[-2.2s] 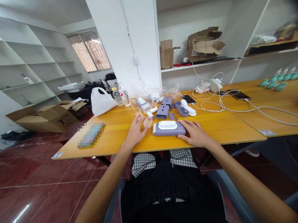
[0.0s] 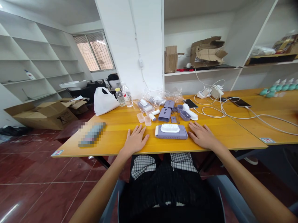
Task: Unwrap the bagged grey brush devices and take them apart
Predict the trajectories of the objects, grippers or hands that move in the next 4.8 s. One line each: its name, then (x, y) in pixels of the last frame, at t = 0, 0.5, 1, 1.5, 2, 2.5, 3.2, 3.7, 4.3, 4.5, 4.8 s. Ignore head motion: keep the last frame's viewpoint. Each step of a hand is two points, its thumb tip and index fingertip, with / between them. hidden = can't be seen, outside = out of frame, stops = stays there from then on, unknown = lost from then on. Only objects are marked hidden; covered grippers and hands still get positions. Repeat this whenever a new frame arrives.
left hand: (148, 135)/(147, 129) (148, 135)/(147, 129) (148, 135)/(146, 129) (148, 135)/(146, 128) (148, 135)/(147, 128) (156, 137)/(156, 124) (162, 140)/(162, 125) stops
right hand: (189, 132)/(187, 125) (189, 132)/(187, 126) (189, 132)/(187, 126) (189, 132)/(187, 126) (189, 131)/(187, 125) (181, 132)/(179, 119) (173, 139)/(171, 125) stops

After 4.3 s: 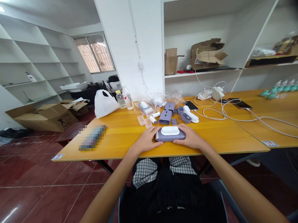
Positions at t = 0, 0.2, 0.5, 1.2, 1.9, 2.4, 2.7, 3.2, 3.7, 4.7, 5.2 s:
left hand: (163, 143)/(163, 128) (163, 143)/(163, 128) (163, 143)/(163, 127) (159, 142)/(162, 126) (155, 140)/(161, 126) (157, 140)/(160, 127) (156, 142)/(161, 129) (160, 141)/(163, 127) (160, 143)/(162, 129) (160, 136)/(162, 129) (156, 132)/(158, 127)

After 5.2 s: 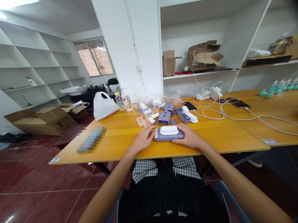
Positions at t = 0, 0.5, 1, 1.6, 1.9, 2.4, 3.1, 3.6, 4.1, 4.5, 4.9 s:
left hand: (155, 133)/(157, 128) (156, 133)/(158, 130) (154, 136)/(157, 130) (154, 139)/(160, 128) (153, 138)/(160, 129) (155, 139)/(159, 130) (159, 138)/(156, 132) (160, 139)/(157, 137) (158, 140)/(160, 128) (157, 141)/(160, 128) (156, 142)/(160, 129)

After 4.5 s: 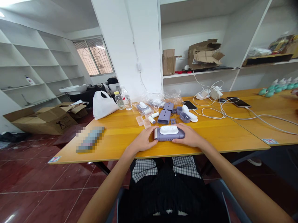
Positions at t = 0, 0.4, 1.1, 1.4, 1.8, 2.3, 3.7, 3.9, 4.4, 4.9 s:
left hand: (157, 141)/(160, 127) (155, 141)/(160, 128) (157, 143)/(160, 131) (157, 142)/(160, 131) (158, 142)/(160, 131) (157, 141)/(160, 132) (156, 141)/(160, 132) (156, 141)/(160, 132) (155, 140)/(161, 133) (155, 143)/(158, 134)

